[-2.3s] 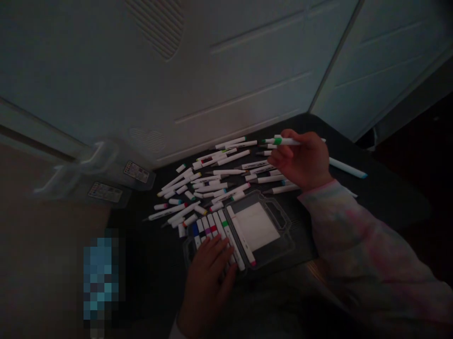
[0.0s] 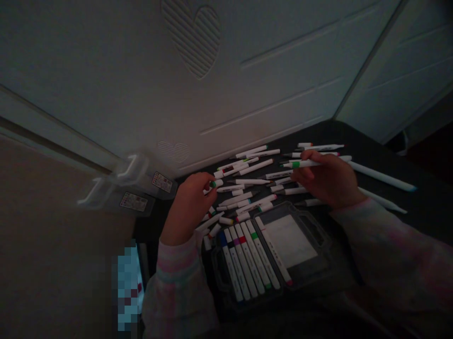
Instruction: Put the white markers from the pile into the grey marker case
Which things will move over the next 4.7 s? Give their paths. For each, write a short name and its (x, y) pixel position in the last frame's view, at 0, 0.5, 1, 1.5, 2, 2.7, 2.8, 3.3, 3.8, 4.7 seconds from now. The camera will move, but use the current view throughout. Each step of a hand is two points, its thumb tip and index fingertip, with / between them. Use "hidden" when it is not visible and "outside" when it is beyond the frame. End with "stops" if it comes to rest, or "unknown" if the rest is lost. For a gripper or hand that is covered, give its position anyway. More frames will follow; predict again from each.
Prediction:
white cap with green end: (210, 186) (212, 196) hidden hidden hidden hidden hidden hidden hidden hidden
white cap with blue end: hidden hidden hidden hidden hidden hidden (228, 191) (228, 175) (205, 169) hidden
left hand: (213, 189)/(215, 184) (216, 199)/(216, 199) (219, 197)/(220, 194) (223, 195)/(223, 193) (235, 192)/(237, 192) (227, 196)/(228, 196) (227, 194)/(228, 193) (231, 185)/(234, 176) (204, 171)/(212, 173) (215, 184)/(213, 179)

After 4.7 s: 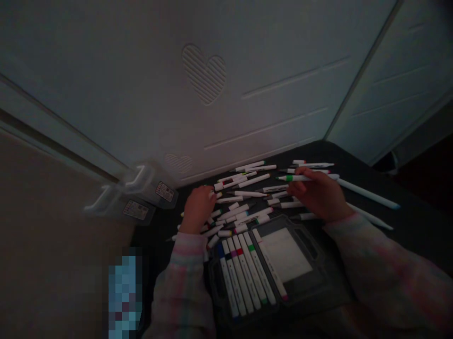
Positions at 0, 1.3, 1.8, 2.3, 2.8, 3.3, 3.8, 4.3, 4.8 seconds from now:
white cap with red end: hidden hidden hidden hidden hidden (220, 193) (220, 182) (215, 190) (226, 197)
left hand: (215, 195)/(214, 190) (214, 203)/(215, 194) (217, 204)/(225, 200) (223, 191)/(221, 185) (225, 192)/(222, 190) (226, 193)/(224, 190) (224, 186)/(222, 185) (216, 181)/(219, 190) (221, 190)/(224, 191)

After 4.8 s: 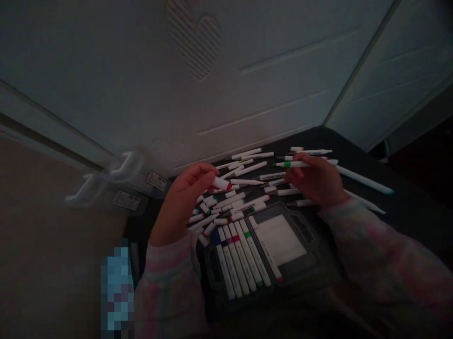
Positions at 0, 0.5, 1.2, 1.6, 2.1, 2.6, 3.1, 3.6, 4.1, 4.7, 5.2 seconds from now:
white marker with green band: (304, 164) (303, 165) (303, 165) (304, 165) (304, 164) (304, 164) (304, 164) (301, 170) (284, 178) (296, 169) (289, 177)
white cap with red end: (222, 185) (219, 194) (220, 195) hidden hidden hidden hidden hidden hidden hidden hidden
left hand: (216, 176)/(219, 178) (215, 198)/(217, 196) (218, 197)/(219, 195) (218, 197)/(220, 196) (231, 205)/(231, 208) (239, 201)/(234, 207) (241, 201)/(234, 209) (241, 207)/(236, 210) stops
right hand: (301, 157)/(298, 161) (301, 157)/(298, 161) (300, 157)/(299, 161) (302, 156)/(299, 161) (301, 156)/(300, 162) (301, 156)/(299, 162) (301, 156)/(299, 161) (286, 164)/(280, 168) (274, 177)/(271, 174) (284, 168)/(281, 167) (281, 178)/(282, 181)

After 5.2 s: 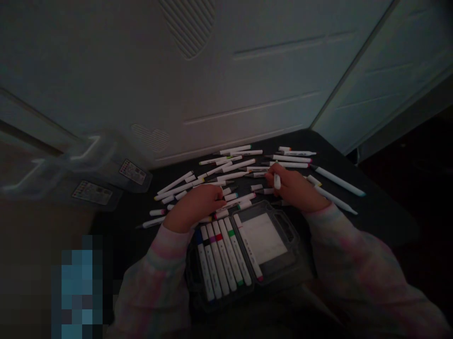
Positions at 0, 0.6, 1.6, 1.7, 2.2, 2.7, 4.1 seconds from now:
white marker with green band: (276, 176) (272, 180) (283, 171) (282, 171) (281, 168) (285, 164) (297, 169)
left hand: (224, 203)/(220, 205) (224, 203)/(219, 205) (225, 200)/(220, 204) (224, 199)/(221, 201) (222, 197)/(220, 196) (228, 188)/(228, 188) (242, 183)/(245, 190)
right hand: (268, 177)/(269, 180) (263, 180)/(263, 182) (273, 176)/(279, 171) (273, 176)/(278, 171) (275, 172)/(274, 170) (276, 169)/(279, 167) (284, 161)/(286, 163)

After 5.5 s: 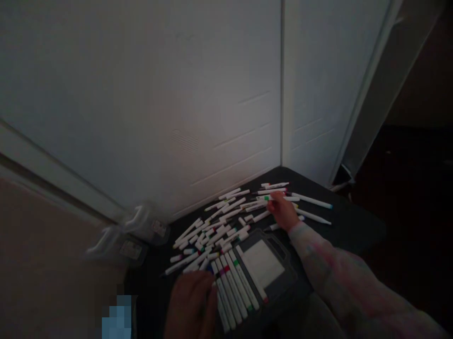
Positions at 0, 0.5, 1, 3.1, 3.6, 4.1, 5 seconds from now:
white marker with green band: (275, 198) (276, 209) (290, 227) (300, 241) stops
right hand: (270, 193)/(274, 197) (268, 203)/(274, 206) (282, 221)/(288, 225) (292, 235)/(297, 239) (291, 234)/(296, 240) unknown

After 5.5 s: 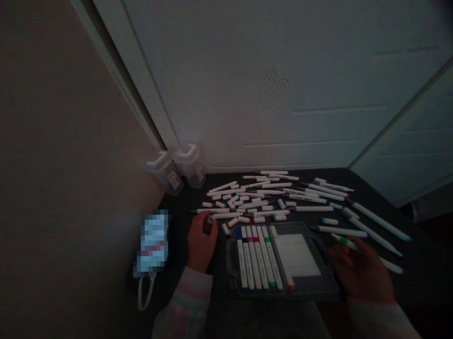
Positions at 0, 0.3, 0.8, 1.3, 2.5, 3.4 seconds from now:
left hand: (213, 221)/(210, 213) (211, 224)/(213, 217) (220, 228)/(226, 223) (216, 229)/(226, 226) (220, 224)/(221, 220) (226, 225)/(225, 218)

